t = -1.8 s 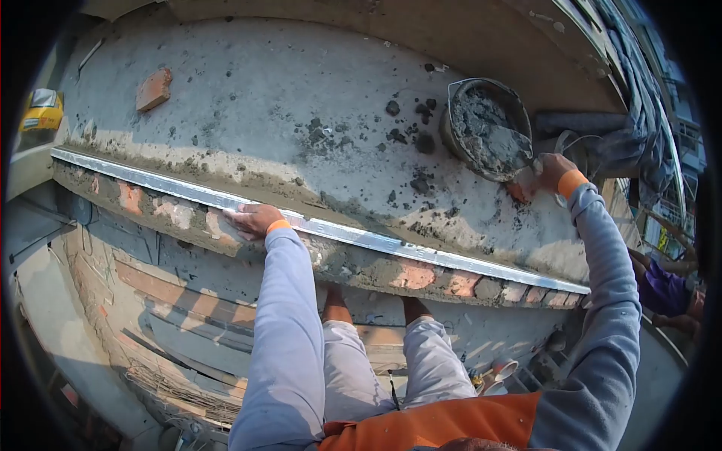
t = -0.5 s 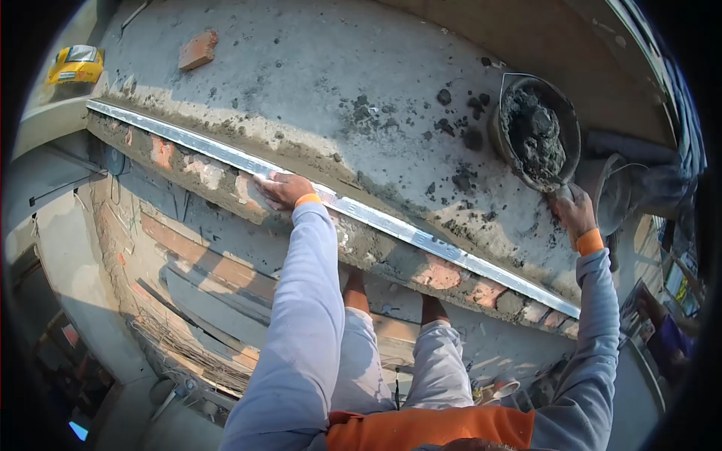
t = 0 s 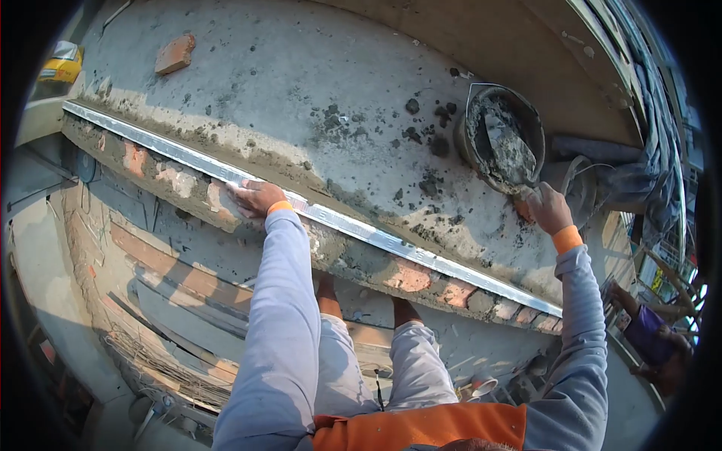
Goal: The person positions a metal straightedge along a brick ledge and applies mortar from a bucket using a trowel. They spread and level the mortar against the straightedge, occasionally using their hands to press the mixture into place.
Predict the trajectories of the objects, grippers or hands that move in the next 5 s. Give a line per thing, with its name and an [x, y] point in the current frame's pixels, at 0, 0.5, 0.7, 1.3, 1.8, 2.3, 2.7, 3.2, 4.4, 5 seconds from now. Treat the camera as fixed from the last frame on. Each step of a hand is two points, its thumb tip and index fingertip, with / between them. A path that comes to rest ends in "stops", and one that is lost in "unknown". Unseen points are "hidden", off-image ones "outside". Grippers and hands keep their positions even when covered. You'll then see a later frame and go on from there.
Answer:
metal masonry trowel: [514, 160] [533, 142] [513, 156] [531, 162] [504, 155] [522, 153] [533, 163] [506, 167] [296, 106] [232, 146]
left hand: [244, 182]/[230, 186] [240, 184]/[221, 188] [240, 185]/[220, 189] [244, 182]/[224, 187] [244, 182]/[228, 184] [243, 183]/[232, 181] [244, 181]/[231, 183] [244, 181]/[229, 186] [204, 168]/[195, 174] [204, 165]/[195, 171]
right hand: [531, 190]/[539, 187] [553, 170]/[553, 166] [534, 176]/[536, 171] [553, 189]/[557, 181] [515, 185]/[517, 181] [536, 196]/[545, 187] [552, 194]/[555, 190] [518, 191]/[519, 192] [307, 162]/[313, 143] [255, 173]/[256, 158]

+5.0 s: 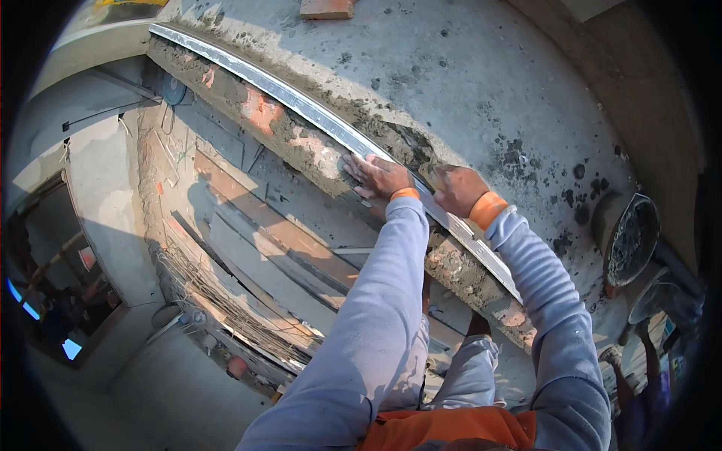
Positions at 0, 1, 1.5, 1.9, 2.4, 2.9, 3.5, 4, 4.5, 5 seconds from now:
metal masonry trowel: [415, 150] [390, 100] [403, 122] [367, 118] [373, 126] [354, 113] [351, 111] [377, 130] [399, 147] [385, 119]
right hand: [439, 195]/[439, 175] [412, 166]/[413, 139] [432, 144]/[435, 129] [407, 137]/[404, 132] [427, 142]/[417, 134] [406, 128]/[398, 122] [399, 121]/[394, 116] [421, 144]/[414, 135] [449, 160]/[444, 153] [432, 143]/[427, 132]

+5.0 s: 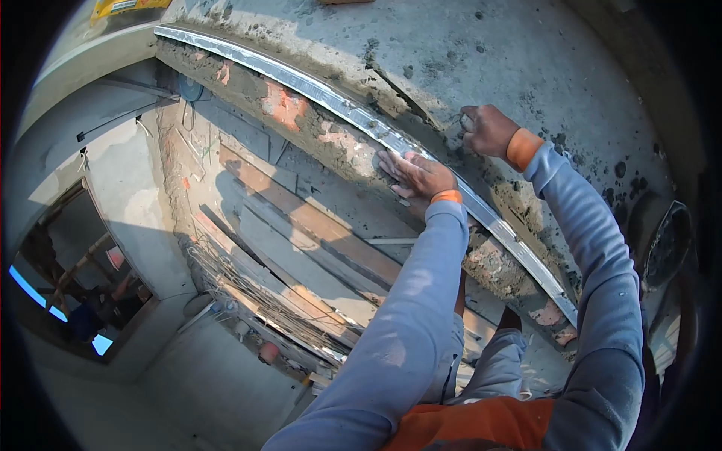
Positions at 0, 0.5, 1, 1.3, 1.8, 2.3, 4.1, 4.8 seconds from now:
metal masonry trowel: [423, 113] [397, 114] [440, 147] [474, 160] [496, 202] [397, 105] [519, 223] [494, 190]
right hand: [475, 139]/[468, 126] [443, 129]/[433, 117] [493, 164]/[484, 152] [519, 185]/[509, 168] [543, 217]/[530, 195] [453, 126]/[443, 112] [559, 241]/[554, 230] [540, 210]/[532, 194]

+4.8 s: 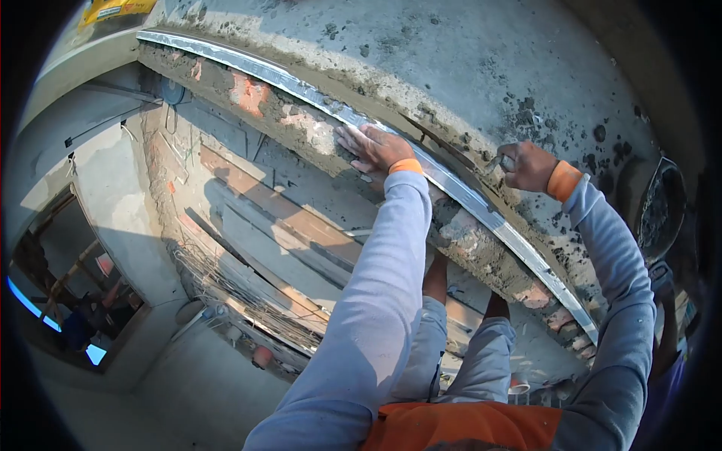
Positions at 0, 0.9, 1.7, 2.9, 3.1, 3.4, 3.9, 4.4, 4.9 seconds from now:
metal masonry trowel: [457, 156] [455, 159] [449, 155] [467, 151] [484, 162] [484, 162] [450, 125] [439, 127] [321, 17]
right hand: [510, 172]/[500, 157] [504, 180]/[499, 168] [496, 164]/[491, 160] [502, 201]/[498, 176] [522, 209]/[518, 183] [519, 211]/[516, 188] [492, 174]/[487, 155] [495, 173]/[486, 151] [347, 72]/[352, 52]

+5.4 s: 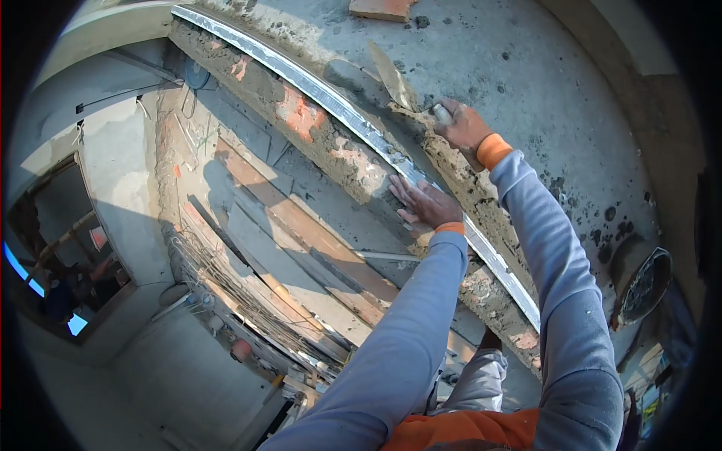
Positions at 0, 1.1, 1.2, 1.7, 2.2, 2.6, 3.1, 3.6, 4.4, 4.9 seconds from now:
metal masonry trowel: [399, 90] [432, 165] [445, 171] [502, 244] [541, 339] [539, 393] [646, 350] [652, 327] [643, 323] [631, 319]
left hand: [422, 181]/[398, 176] [421, 181]/[399, 176] [420, 181]/[397, 177] [421, 180]/[404, 172] [432, 193]/[417, 181] [426, 185]/[409, 172] [452, 325]/[442, 312] [388, 364]/[374, 353] [377, 371]/[370, 360] [382, 379]/[375, 370]
right hand: [436, 124]/[438, 111] [479, 181]/[471, 169] [489, 189]/[482, 176] [541, 265]/[537, 253] [558, 370]/[564, 360] [530, 416]/[536, 413] [631, 374]/[637, 371] [642, 351]/[644, 347] [640, 346]/[639, 343] [630, 340]/[632, 334]

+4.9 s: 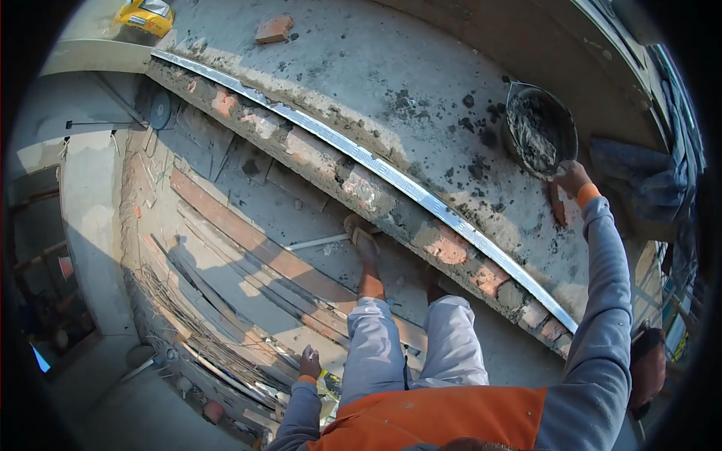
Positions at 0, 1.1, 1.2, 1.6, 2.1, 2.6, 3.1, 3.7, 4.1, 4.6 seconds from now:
metal masonry trowel: [541, 156] [305, 108] [270, 105] [238, 75] [262, 45] [259, 49] [243, 72] [248, 34] [250, 44] [244, 78]
left hand: [315, 351]/[308, 345] [214, 283]/[213, 280] [194, 251]/[194, 249] [173, 108]/[176, 114] [215, 58]/[193, 71] [212, 67]/[198, 71] [214, 77]/[212, 77] [212, 71]/[208, 70] [208, 73]/[201, 74] [211, 69]/[207, 70]
right hand: [560, 175]/[560, 172] [340, 158]/[342, 160] [299, 147]/[305, 149] [244, 96]/[254, 94] [259, 58]/[266, 57] [255, 69]/[262, 61] [246, 80]/[250, 77] [241, 51]/[249, 41] [245, 62]/[251, 54] [260, 74]/[264, 74]

